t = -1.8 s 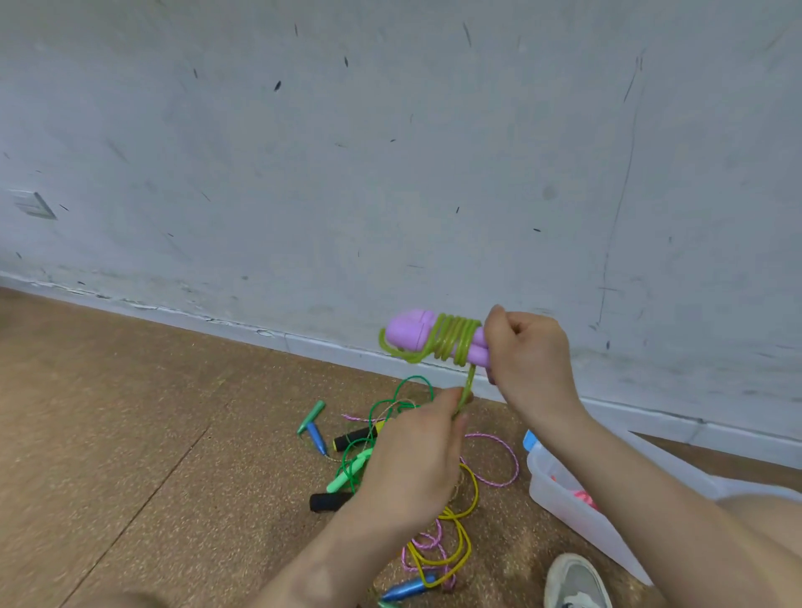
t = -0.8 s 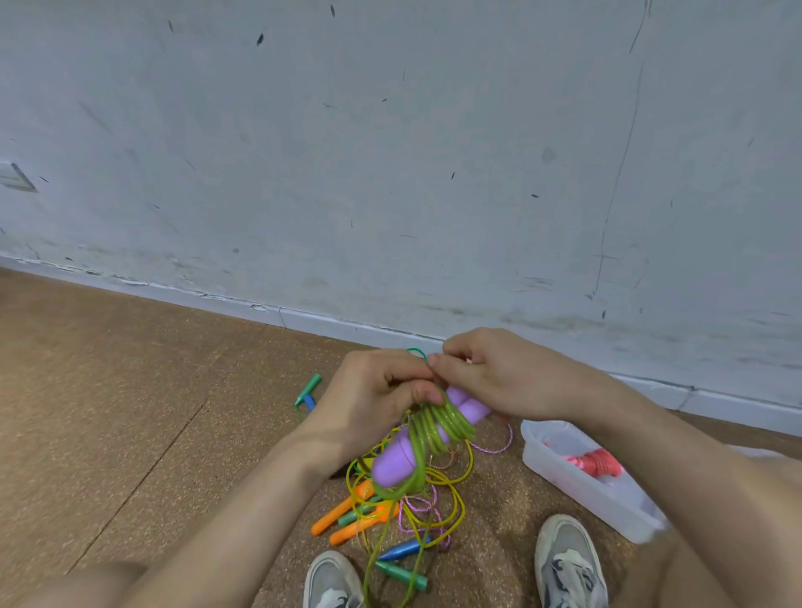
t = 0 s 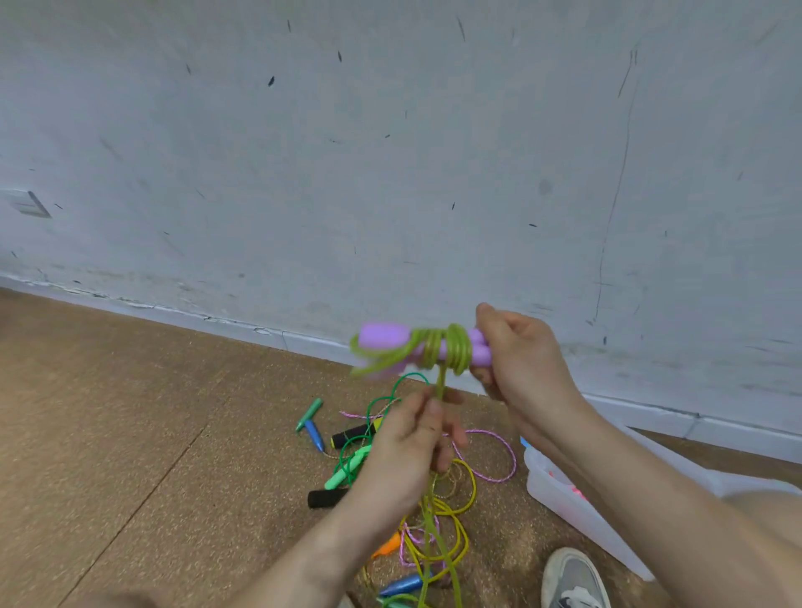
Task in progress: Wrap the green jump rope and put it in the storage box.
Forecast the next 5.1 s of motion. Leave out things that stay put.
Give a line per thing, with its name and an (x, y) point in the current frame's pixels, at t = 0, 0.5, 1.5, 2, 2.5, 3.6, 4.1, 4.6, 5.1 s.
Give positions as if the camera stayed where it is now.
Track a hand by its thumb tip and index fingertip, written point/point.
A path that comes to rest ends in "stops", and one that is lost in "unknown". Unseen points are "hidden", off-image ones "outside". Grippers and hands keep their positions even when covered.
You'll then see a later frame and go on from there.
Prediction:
green jump rope with purple handles: (432, 349) (434, 382) (416, 452) (416, 439) (438, 385) (422, 457) (418, 473) (425, 358) (458, 394)
left hand: (445, 397)/(463, 404) (422, 448)/(431, 428) (427, 403)/(423, 405) (429, 366)/(455, 402) (471, 458)/(461, 439) (433, 407)/(432, 399) (434, 433)/(442, 405) (469, 409)/(478, 411) (448, 421)/(414, 422)
right hand: (480, 305)/(476, 345) (451, 333)/(463, 341) (415, 386)/(439, 396) (428, 353)/(451, 384) (474, 325)/(483, 336) (429, 375)/(444, 411) (427, 393)/(438, 398) (474, 308)/(478, 325) (449, 344)/(462, 344)

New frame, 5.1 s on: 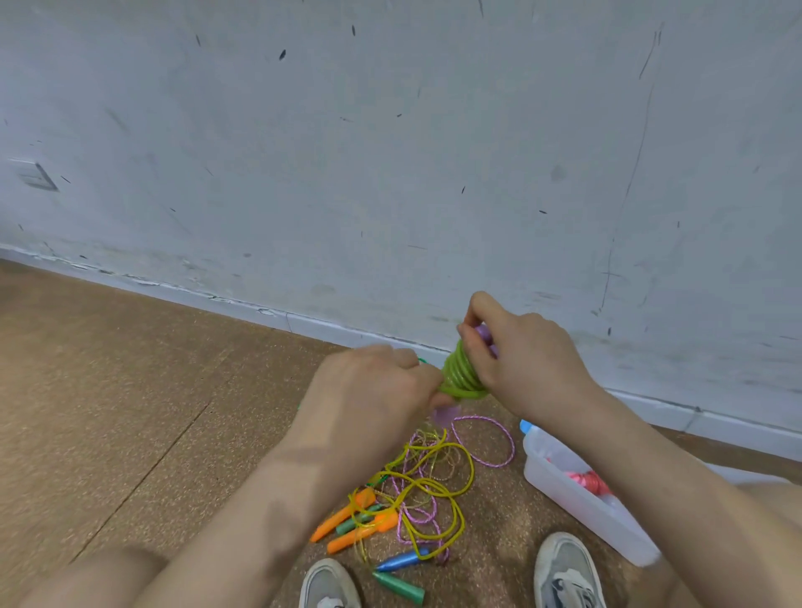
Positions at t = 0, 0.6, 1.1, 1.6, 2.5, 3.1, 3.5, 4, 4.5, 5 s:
green jump rope with purple handles: (462, 374) (438, 434) (453, 402) (465, 399) (440, 376) (470, 394) (477, 383) (458, 360) (455, 396) (459, 386)
left hand: (452, 398)/(419, 399) (450, 410)/(440, 371) (493, 410)/(440, 401) (461, 401)/(464, 378) (469, 375)/(432, 369) (452, 386)/(445, 371) (470, 371)/(460, 371) (479, 392)/(425, 360) (437, 397)/(431, 392) (460, 394)/(431, 378)
right hand: (456, 324)/(468, 324) (444, 353)/(462, 368) (431, 336)/(455, 375) (446, 332)/(462, 354) (460, 313)/(444, 278) (448, 334)/(454, 332) (460, 324)/(467, 314) (422, 351)/(434, 325) (442, 365)/(434, 351) (476, 384)/(452, 333)

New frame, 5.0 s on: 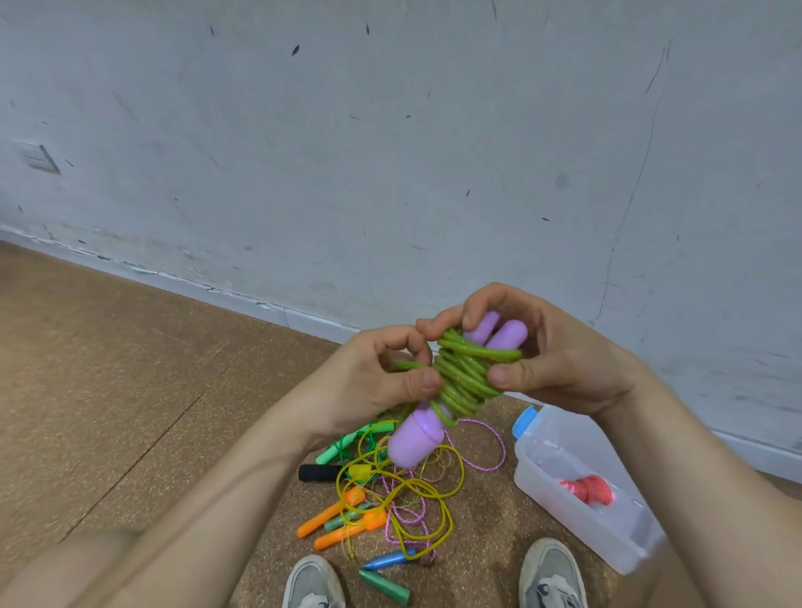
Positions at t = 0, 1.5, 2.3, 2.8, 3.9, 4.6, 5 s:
green jump rope with purple handles: (459, 382) (424, 383) (440, 355) (429, 371) (436, 379) (441, 364) (447, 378)
left hand: (459, 391)/(431, 374) (433, 321)/(408, 295) (435, 336)/(426, 313) (421, 329)/(410, 309) (416, 329)/(392, 323) (422, 335)/(414, 338) (446, 338)/(429, 307)
right hand: (476, 380)/(454, 330) (426, 367)/(376, 364) (421, 344)/(434, 368) (415, 362)/(426, 388) (417, 364)/(436, 395) (421, 357)/(450, 376) (426, 369)/(435, 384)

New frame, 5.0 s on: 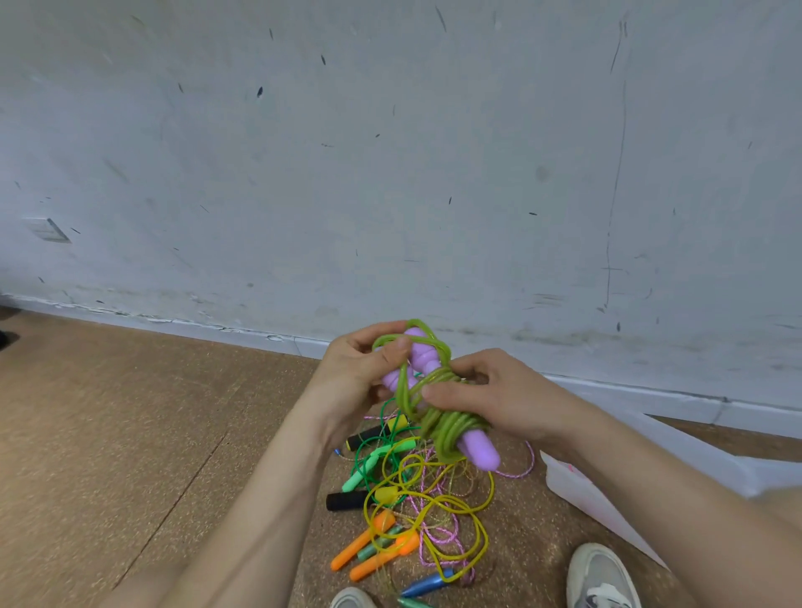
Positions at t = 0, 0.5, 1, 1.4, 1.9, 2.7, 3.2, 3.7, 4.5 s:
green jump rope with purple handles: (440, 401) (452, 403) (484, 429) (456, 412) (441, 373) (431, 406) (445, 386) (451, 335) (577, 431)
bundled red jump rope: (602, 499) (602, 499) (602, 499) (602, 499) (602, 499) (602, 499) (602, 499) (616, 486) (623, 478)
left hand: (433, 360)/(415, 328) (436, 356)/(404, 357) (408, 422)/(393, 426) (427, 434)/(393, 405) (387, 337)/(392, 350) (425, 367)/(420, 360) (423, 327)/(402, 344) (466, 299)/(420, 311) (589, 421)/(584, 404)
right hand: (416, 396)/(429, 409) (439, 396)/(427, 410) (484, 439)/(453, 445) (412, 397)/(433, 424) (411, 353)/(450, 385) (405, 401)/(418, 370) (405, 413)/(416, 392) (444, 407)/(477, 331) (661, 483)/(642, 465)

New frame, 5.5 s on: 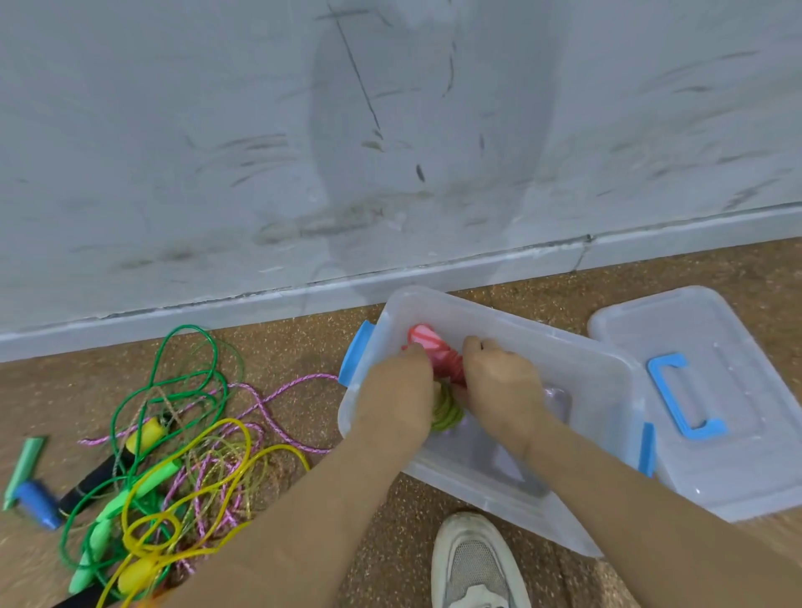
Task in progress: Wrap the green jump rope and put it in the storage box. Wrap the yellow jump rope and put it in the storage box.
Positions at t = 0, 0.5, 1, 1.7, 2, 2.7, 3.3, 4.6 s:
green jump rope with purple handles: (444, 406) (445, 391) (453, 407) (434, 376) (447, 393) stops
yellow jump rope with orange handles: (194, 508) (194, 508) (194, 508) (194, 508) (194, 508) (186, 561) hidden outside
bundled red jump rope: (441, 355) (453, 353) (452, 359) (441, 337) (459, 399) stops
left hand: (420, 376)/(414, 360) (422, 342)/(446, 339) (437, 365)/(440, 334) (381, 356)/(410, 346) (171, 525)/(198, 512) outside unknown
right hand: (470, 417)/(479, 381) (467, 376)/(474, 361) (480, 404)/(482, 377) (434, 357)/(432, 355) (246, 474)/(242, 459) (209, 558)/(252, 544) unknown

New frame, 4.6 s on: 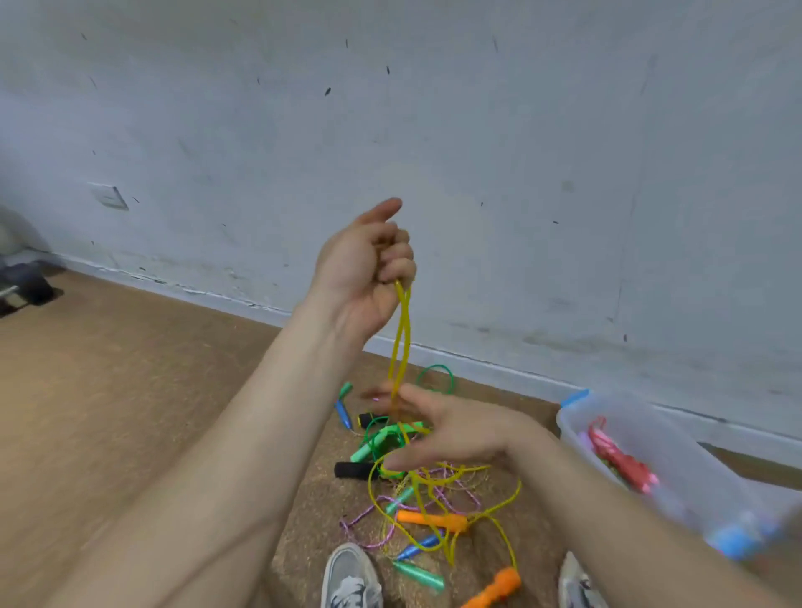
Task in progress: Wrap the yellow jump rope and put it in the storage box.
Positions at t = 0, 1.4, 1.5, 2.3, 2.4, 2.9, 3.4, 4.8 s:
yellow jump rope with orange handles: (424, 470) (454, 400) (455, 361) (450, 386) (455, 384) (495, 422) (436, 469) (440, 441)
left hand: (394, 240)/(395, 208) (326, 153)/(337, 159) (276, 157)/(301, 159) (461, 360)/(474, 380) (439, 277)/(458, 293) (439, 297)/(458, 326) (427, 392)/(439, 419) (406, 360)/(386, 364)
right hand: (389, 470)/(364, 419) (453, 436)/(465, 465) (485, 411)/(492, 442) (514, 211)/(480, 260) (480, 257)/(427, 329) (521, 322)/(522, 333) (441, 396)/(425, 450) (441, 468)/(430, 482)

